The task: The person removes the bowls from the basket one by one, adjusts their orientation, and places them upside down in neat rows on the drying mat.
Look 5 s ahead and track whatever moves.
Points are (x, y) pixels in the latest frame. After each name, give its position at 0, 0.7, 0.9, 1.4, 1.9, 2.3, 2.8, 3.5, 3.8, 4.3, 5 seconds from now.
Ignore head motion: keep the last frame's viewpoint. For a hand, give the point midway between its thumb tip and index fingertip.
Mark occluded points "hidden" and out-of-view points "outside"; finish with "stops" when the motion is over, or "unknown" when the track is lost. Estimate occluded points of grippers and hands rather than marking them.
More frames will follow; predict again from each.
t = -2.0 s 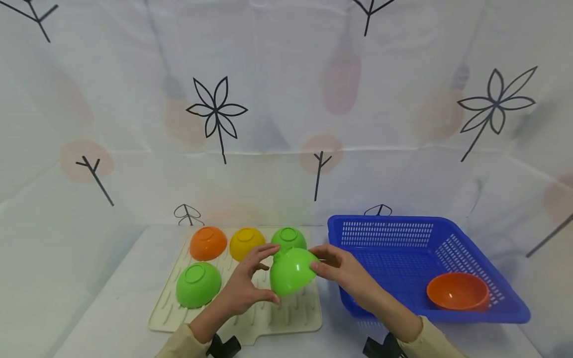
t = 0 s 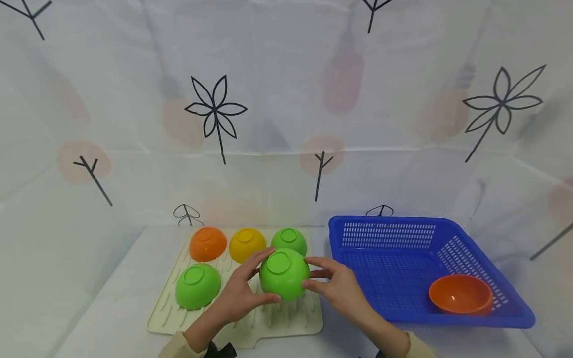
green plastic bowl: (285, 274) (270, 276) (267, 279) (260, 280) (257, 285) stops
left hand: (285, 272) (276, 277) (271, 280) (264, 281) stops
right hand: (310, 272) (295, 277) (291, 280) (283, 284) (280, 288) (277, 290) (279, 287) (318, 242) (362, 225) (415, 224) (438, 253)

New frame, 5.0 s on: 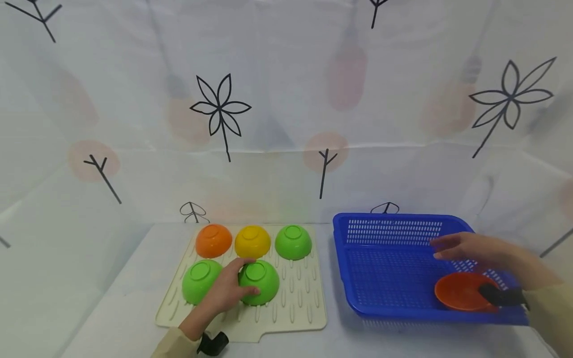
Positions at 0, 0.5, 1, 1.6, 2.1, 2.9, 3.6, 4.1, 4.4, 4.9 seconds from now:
orange plastic bowl: (465, 291) (459, 294) (451, 290) (442, 287) (428, 263) (389, 253) (345, 265) (322, 269) (316, 268) (313, 266)
left hand: (265, 277) (265, 277) (265, 276) (265, 276) (265, 277) (266, 274) (288, 264) (305, 265) stops
right hand: (444, 250) (457, 266) unknown

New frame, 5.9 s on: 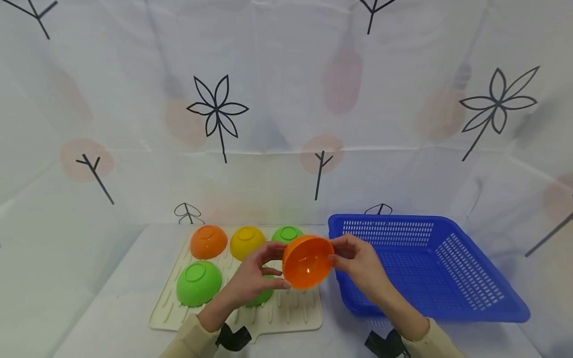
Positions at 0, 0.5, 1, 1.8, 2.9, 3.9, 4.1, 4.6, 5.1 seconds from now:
orange plastic bowl: (308, 263) (301, 258) (300, 260) (300, 268) (297, 265) (297, 267) (296, 267) (296, 272) (293, 277)
right hand: (335, 253) (334, 248) (323, 252) (323, 259) (317, 260) (314, 266) (315, 266) (315, 271) (312, 276)

